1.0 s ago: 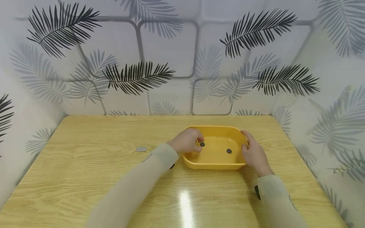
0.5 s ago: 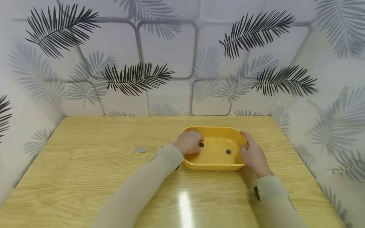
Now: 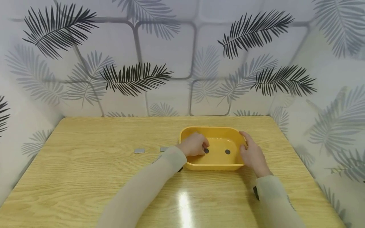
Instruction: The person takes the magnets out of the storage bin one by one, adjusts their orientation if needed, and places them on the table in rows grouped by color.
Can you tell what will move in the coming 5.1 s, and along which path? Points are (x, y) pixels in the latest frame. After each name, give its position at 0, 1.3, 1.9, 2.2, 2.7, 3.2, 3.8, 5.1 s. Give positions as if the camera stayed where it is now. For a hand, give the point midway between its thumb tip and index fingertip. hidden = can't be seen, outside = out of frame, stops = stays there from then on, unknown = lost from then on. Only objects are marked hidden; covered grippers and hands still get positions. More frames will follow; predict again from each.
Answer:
round black magnet: (206, 151) (210, 150) (209, 146) (204, 143) (187, 141) (170, 141) (153, 156) (151, 169)
left hand: (205, 147) (209, 149) (207, 145) (202, 143) (187, 141) (171, 142) (155, 155) (154, 161)

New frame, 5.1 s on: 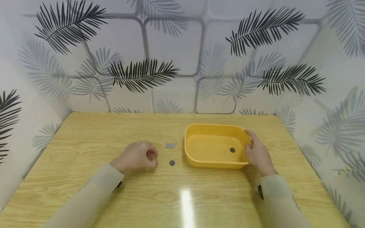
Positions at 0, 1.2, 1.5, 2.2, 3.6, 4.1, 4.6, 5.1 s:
left hand: (159, 157) (180, 147) (191, 145) (213, 141) (230, 146) (231, 151) (229, 152) (228, 150)

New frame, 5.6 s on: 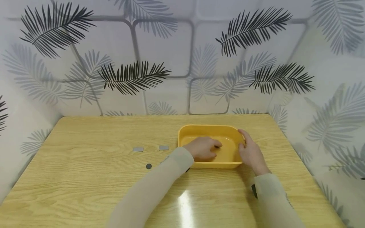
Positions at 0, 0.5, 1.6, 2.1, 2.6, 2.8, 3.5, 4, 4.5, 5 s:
round black magnet: (217, 147) (212, 147) (213, 154) (214, 151) (208, 145) (203, 143) (180, 141) (158, 140) (139, 153) (133, 161)
left hand: (217, 147) (214, 145) (209, 154) (212, 150) (207, 145) (202, 142) (181, 141) (161, 141) (144, 152) (137, 159)

